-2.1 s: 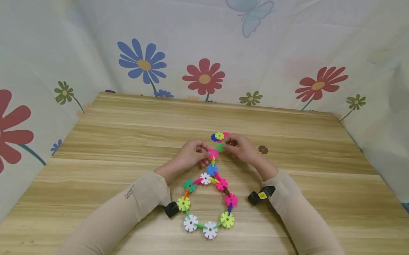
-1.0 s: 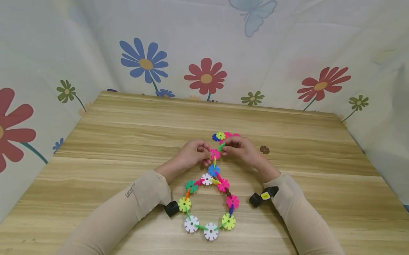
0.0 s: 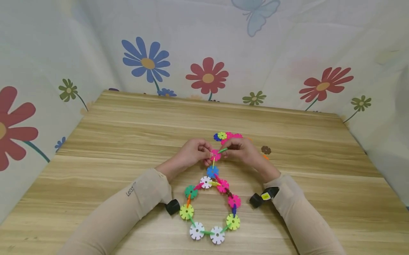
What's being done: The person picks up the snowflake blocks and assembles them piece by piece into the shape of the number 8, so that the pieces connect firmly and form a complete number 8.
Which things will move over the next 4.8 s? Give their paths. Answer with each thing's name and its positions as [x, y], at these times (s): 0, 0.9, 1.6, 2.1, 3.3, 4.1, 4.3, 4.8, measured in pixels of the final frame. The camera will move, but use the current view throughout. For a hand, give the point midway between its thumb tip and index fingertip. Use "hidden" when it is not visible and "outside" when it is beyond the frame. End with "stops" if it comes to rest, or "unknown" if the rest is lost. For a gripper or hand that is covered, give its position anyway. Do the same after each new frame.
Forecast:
green snowflake block: [223, 151] [219, 148] [214, 151] [215, 151] [215, 151] [214, 152] [214, 151] [210, 154]
orange snowflake block: [249, 140] [249, 140] [248, 139] [248, 139] [229, 146] [221, 151] [220, 151] [216, 152]
right hand: [218, 152] [215, 149] [224, 142] [240, 139] [226, 145] [216, 149] stops

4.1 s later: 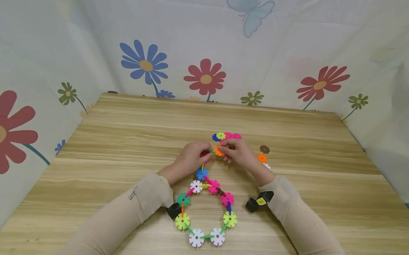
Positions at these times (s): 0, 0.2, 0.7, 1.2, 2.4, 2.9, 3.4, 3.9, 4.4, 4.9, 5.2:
orange snowflake block: [219, 151] [218, 151] [215, 152] [213, 151] [213, 151] [213, 152] [213, 151] [213, 150] [213, 150] [209, 149] [205, 149]
pink snowflake block: [228, 135] [228, 135] [228, 135] [228, 135] [229, 136] [229, 135] [230, 137] [223, 148] [221, 150] [218, 150] [215, 149]
right hand: [214, 149] [213, 150] [213, 147] [222, 141] [224, 136] [226, 134] [227, 136] [221, 149] [218, 152] stops

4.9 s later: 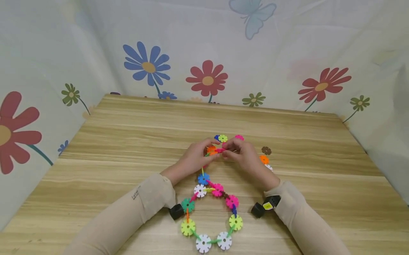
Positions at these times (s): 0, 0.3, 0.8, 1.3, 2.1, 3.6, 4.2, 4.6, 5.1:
multicolored snowflake block ring assembly: [210, 207] [211, 208] [212, 208] [212, 209] [212, 209] [212, 210] [213, 211] [213, 212] [213, 215]
pink snowflake block: [220, 151] [217, 150] [216, 150] [216, 150] [217, 151] [217, 151] [217, 152] [216, 150] [210, 154]
brown snowflake block: [267, 150] [267, 150] hidden hidden [265, 149] [227, 151] [223, 152] [222, 151] [218, 152]
right hand: [218, 150] [219, 150] [236, 144] [251, 142] [260, 149] [225, 149] [221, 149] [219, 148] [218, 146]

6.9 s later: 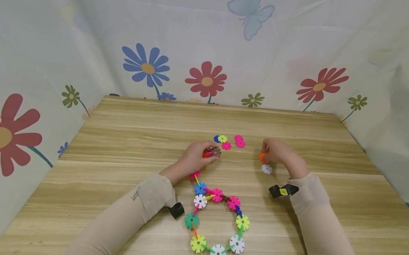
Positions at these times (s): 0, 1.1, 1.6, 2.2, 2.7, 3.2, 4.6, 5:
green snowflake block: hidden hidden hidden hidden hidden [199, 167] [191, 170] [191, 170]
orange snowflake block: hidden hidden hidden hidden hidden [203, 160] [195, 164] [195, 164]
orange snowflake block: [263, 157] [225, 153] [221, 151] [220, 151] [220, 149] [218, 147] [211, 150] [211, 150]
left hand: [215, 152] [214, 151] [213, 150] [213, 149] [213, 150] [209, 145] stops
right hand: [257, 155] [222, 153] [219, 153] [218, 152] [217, 150] [216, 148] [220, 146] [222, 146]

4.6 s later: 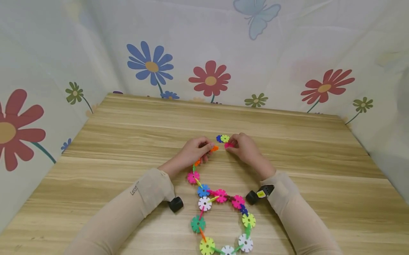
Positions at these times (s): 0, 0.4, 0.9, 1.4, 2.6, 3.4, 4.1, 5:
pink snowflake block: [228, 145] [231, 146] [228, 148] [222, 148] [221, 147] [216, 149] stops
right hand: [223, 146] [225, 146] [224, 145] [218, 146] [215, 144] [229, 138] [236, 140] [223, 138]

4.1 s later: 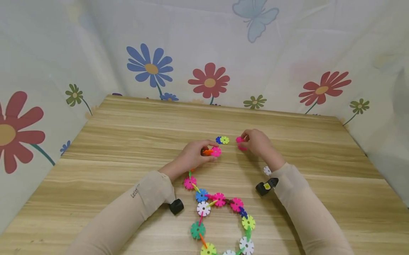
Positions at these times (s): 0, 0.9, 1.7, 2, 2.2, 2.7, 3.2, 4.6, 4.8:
orange snowflake block: hidden hidden hidden hidden hidden [191, 171] [186, 171] [181, 170] [181, 171]
pink snowflake block: [216, 152] [216, 152] [214, 151] [214, 150] [214, 150] [212, 150] [210, 154] [201, 146] [201, 147]
yellow snowflake block: [224, 140] [224, 139] [225, 143] [224, 150] [222, 152] [219, 151] [216, 153] [211, 150] [211, 151]
left hand: [214, 152] [213, 152] [212, 151] [212, 150] [211, 150] [211, 149] [211, 148] [205, 147] [206, 146]
right hand: [236, 141] [223, 140] [223, 143] [223, 151] [221, 153] [217, 153] [213, 154] [237, 144] [238, 143]

